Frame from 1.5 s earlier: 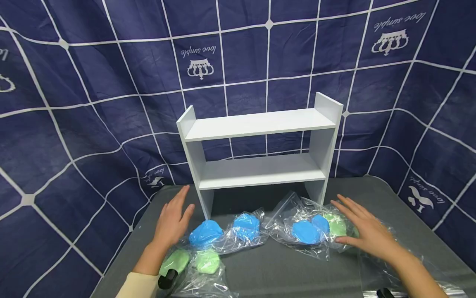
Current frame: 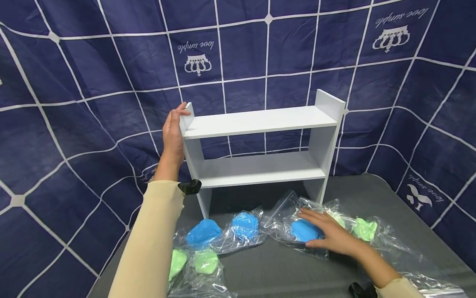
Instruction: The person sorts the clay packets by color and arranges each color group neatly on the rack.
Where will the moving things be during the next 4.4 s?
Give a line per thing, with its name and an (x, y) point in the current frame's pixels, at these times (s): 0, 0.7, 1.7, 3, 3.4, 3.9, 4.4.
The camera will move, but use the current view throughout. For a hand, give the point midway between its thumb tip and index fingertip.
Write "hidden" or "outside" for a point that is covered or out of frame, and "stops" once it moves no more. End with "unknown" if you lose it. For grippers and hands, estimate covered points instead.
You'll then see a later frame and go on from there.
blue clay packet: (303, 231) (303, 233) (304, 232) (314, 192) (325, 148) (316, 104) (309, 89)
right hand: (301, 233) (299, 237) (299, 237) (311, 195) (322, 150) (312, 101) (306, 84)

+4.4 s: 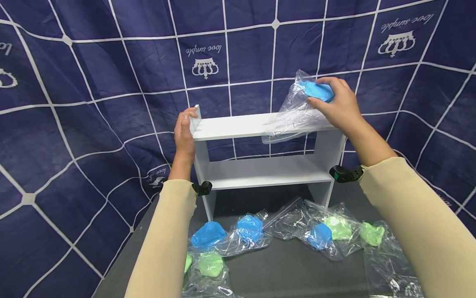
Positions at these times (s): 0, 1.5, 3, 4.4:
blue clay packet: (316, 92) (309, 116) stops
right hand: (313, 87) (339, 128) (314, 225) (316, 239)

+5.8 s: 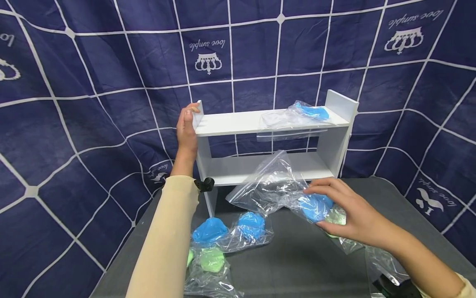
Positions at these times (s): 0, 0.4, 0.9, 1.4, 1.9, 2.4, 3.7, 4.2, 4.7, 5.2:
blue clay packet: (315, 207) (311, 177) (311, 109) (290, 86) (282, 112) stops
right hand: (311, 211) (307, 180) (305, 109) (283, 82) (287, 90) (290, 109) (256, 202) (248, 223) (247, 229) (246, 229)

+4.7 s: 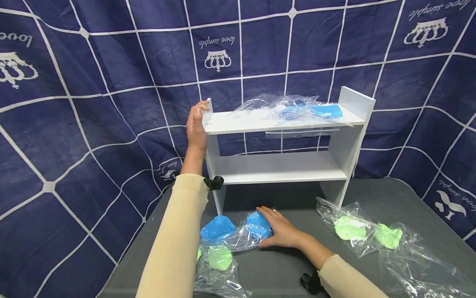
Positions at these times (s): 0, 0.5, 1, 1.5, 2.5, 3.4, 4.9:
blue clay packet: (258, 225) (258, 227) (261, 229) (268, 228) (283, 194) (289, 103) (272, 102)
right hand: (255, 229) (254, 229) (258, 232) (265, 229) (281, 195) (288, 103) (288, 83)

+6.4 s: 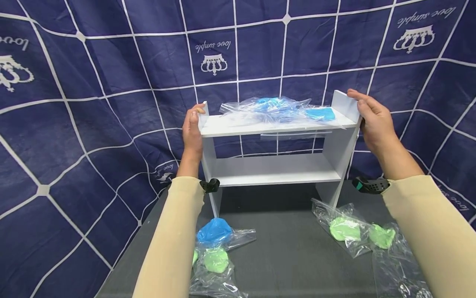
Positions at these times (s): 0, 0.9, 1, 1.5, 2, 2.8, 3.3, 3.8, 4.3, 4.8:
blue clay packet: (214, 232) (214, 232) (214, 232) (214, 232) (214, 232) (219, 233) (219, 233) (218, 232) (217, 225) (225, 208)
left hand: (194, 114) (193, 113) (193, 114) (196, 146) (205, 195) (217, 238) (217, 237) (214, 236) (215, 229) (220, 210)

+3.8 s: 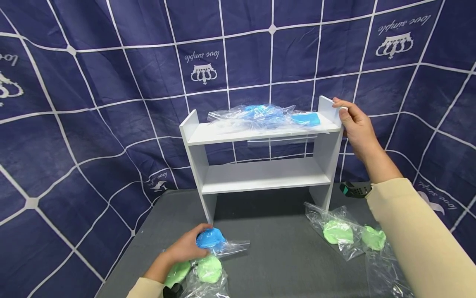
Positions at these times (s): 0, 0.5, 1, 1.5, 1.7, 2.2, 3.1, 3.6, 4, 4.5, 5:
blue clay packet: (210, 238) (210, 232) (215, 214) (210, 168) (206, 145) (205, 105) (217, 114) (211, 122) stops
left hand: (207, 243) (208, 236) (211, 216) (205, 169) (198, 144) (198, 100) (206, 100) (206, 111) (207, 151) (195, 205) (177, 260)

